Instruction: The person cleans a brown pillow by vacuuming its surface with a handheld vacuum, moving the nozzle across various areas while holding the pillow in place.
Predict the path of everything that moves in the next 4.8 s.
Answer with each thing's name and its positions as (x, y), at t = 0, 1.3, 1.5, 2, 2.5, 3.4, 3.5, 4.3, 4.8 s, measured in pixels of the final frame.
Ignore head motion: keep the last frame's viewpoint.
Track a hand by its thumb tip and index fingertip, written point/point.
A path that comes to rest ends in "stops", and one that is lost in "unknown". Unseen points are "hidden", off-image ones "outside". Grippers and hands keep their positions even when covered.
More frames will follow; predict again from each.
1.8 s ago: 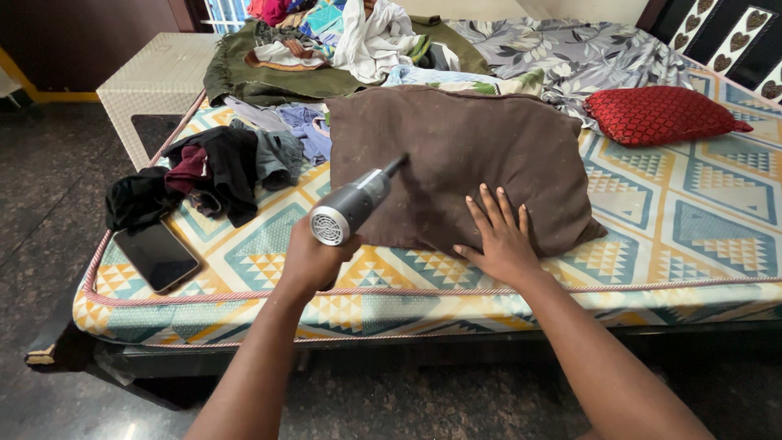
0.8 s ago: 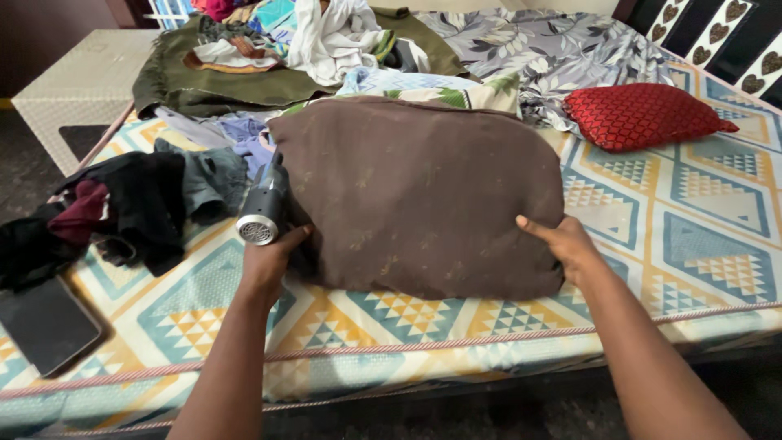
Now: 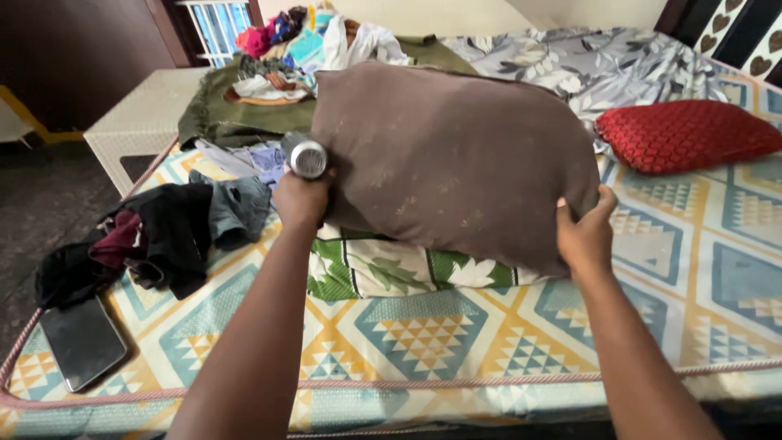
grey handheld vacuum: (303, 155) (336, 220) (338, 216) (331, 222) (300, 226) (327, 229) (318, 226) (284, 225) (301, 229)
left hand: (332, 172)/(308, 176) (352, 255)/(319, 196) (352, 250)/(315, 188) (344, 254)/(307, 197) (322, 257)/(281, 204) (341, 266)/(313, 205) (332, 263)/(301, 204) (304, 270)/(279, 211) (316, 270)/(286, 210)
right hand: (561, 206)/(604, 189) (464, 271)/(481, 218) (462, 275)/(480, 218) (460, 279)/(472, 225) (461, 278)/(471, 220) (459, 273)/(473, 210) stops

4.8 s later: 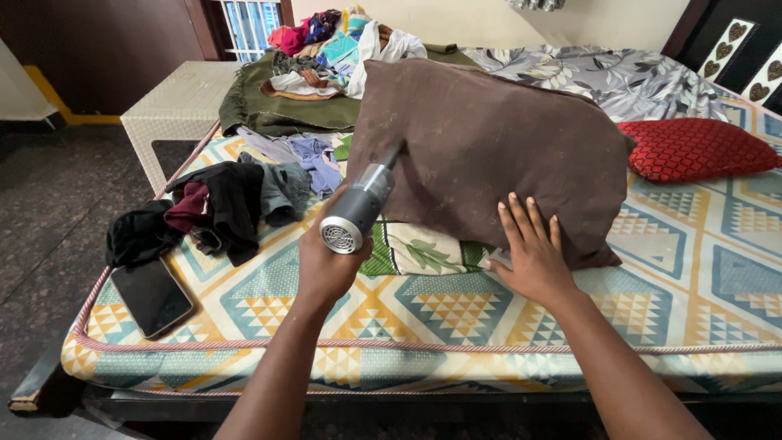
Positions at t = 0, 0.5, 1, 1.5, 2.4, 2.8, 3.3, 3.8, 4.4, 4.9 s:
grey handheld vacuum: (360, 207) (356, 206) (379, 201) (380, 206) (348, 203) (348, 204) (363, 203) (373, 193) (376, 201) (413, 207)
left hand: (371, 243)/(348, 189) (369, 241)/(345, 190) (393, 228)/(360, 190) (394, 237)/(365, 190) (360, 236)/(343, 198) (359, 243)/(352, 209) (379, 236)/(356, 202) (387, 231)/(375, 213) (390, 245)/(372, 204) (434, 254)/(402, 209)
right hand: (486, 265)/(502, 204) (487, 264)/(503, 205) (484, 265)/(502, 205) (487, 267)/(502, 207) (488, 266)/(503, 208) (488, 266)/(503, 208) (489, 266)/(504, 207) (486, 268)/(503, 208) (489, 266)/(505, 207) (454, 256)/(449, 234)

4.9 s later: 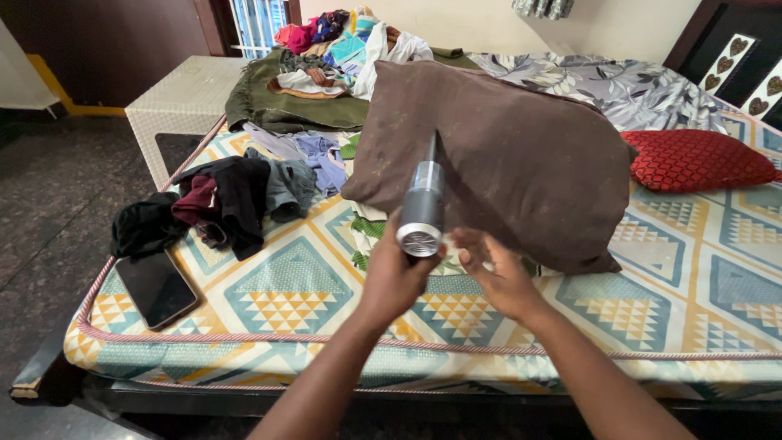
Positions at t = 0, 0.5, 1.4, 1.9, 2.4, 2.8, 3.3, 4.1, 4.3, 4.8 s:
grey handheld vacuum: (423, 208) (468, 206) (516, 200) (536, 197) (516, 209) (530, 203) (493, 197) (462, 185) (462, 188) (454, 191)
left hand: (442, 254)/(411, 209) (457, 272)/(427, 212) (387, 270)/(368, 226) (387, 279)/(366, 228) (385, 281)/(367, 236) (383, 280)/(366, 237) (384, 281)/(365, 238) (381, 284)/(367, 246) (382, 284)/(366, 246) (375, 305)/(365, 270)
right hand: (461, 257)/(455, 236) (475, 246)/(464, 237) (504, 236)/(508, 235) (514, 233)/(522, 227) (507, 248)/(517, 240) (522, 245)/(529, 230) (484, 231)/(494, 231) (460, 221)/(472, 218) (459, 224)/(473, 215) (452, 225)/(465, 215)

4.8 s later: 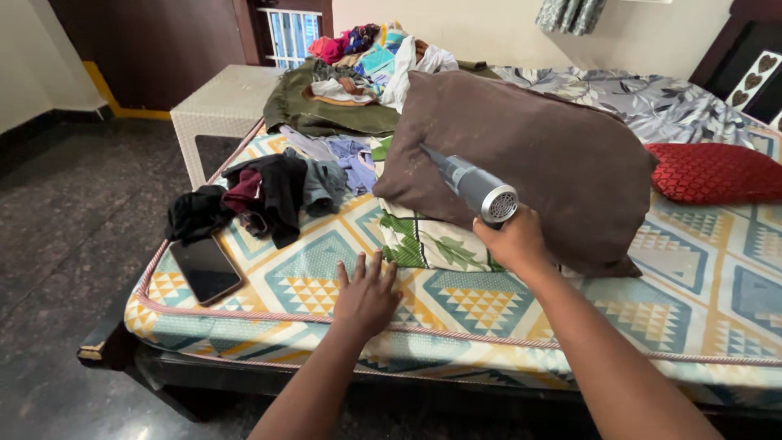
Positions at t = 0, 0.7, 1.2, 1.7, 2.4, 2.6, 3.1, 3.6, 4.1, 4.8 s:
grey handheld vacuum: (479, 189) (478, 192) (464, 205) (492, 205) (479, 196) (481, 198) (498, 201) (496, 201) (485, 212) (492, 207)
left hand: (400, 293)/(391, 260) (426, 282)/(410, 249) (425, 295)/(411, 273) (447, 315)/(432, 287) (416, 311)/(412, 276) (421, 309)/(409, 278) (416, 268)/(404, 239) (422, 269)/(404, 237) (417, 270)/(401, 243) (416, 275)/(402, 249)
right hand: (476, 220)/(488, 212) (475, 222)/(488, 214) (464, 232)/(475, 224) (492, 235)/(502, 226) (475, 225)/(491, 221) (474, 230)/(490, 225) (483, 231)/(493, 229) (485, 228)/(494, 233) (480, 238)/(490, 243) (481, 234)/(496, 240)

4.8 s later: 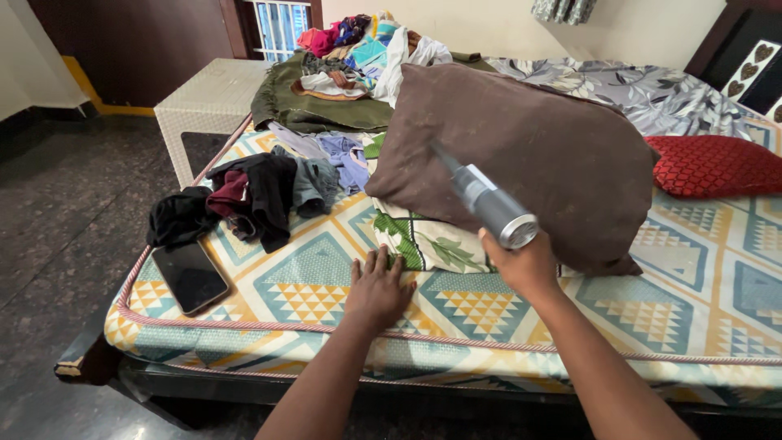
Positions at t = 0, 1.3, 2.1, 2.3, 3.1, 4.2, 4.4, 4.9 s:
grey handheld vacuum: (494, 208) (491, 225) (487, 225) (464, 243) (462, 252) (491, 207) (489, 190) (502, 185)
right hand: (482, 237)/(498, 243) (488, 253)/(499, 250) (483, 257)/(496, 251) (472, 274)/(481, 263) (470, 287)/(479, 251) (485, 237)/(500, 236) (483, 217)/(495, 216) (491, 215)/(504, 220)

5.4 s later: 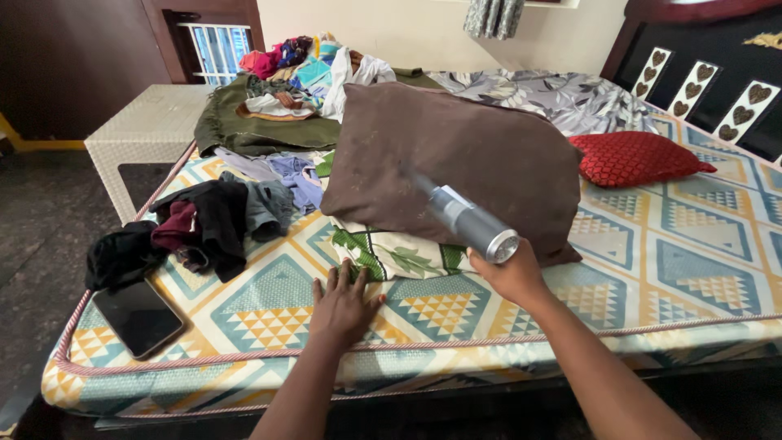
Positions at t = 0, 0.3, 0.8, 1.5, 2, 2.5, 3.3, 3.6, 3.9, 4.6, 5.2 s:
grey handheld vacuum: (473, 224) (486, 206) (469, 213) (494, 223) (470, 235) (471, 238) (467, 230) (506, 224) (489, 229) (462, 240) (435, 260)
right hand: (468, 254)/(481, 247) (476, 232)/(480, 231) (472, 243)/(476, 234) (492, 255)/(495, 247) (477, 267)/(482, 254) (476, 268)/(481, 252) (472, 263)/(475, 244) (505, 258)/(509, 253) (490, 262)/(491, 253) (468, 272)/(475, 252) (449, 290)/(455, 265)

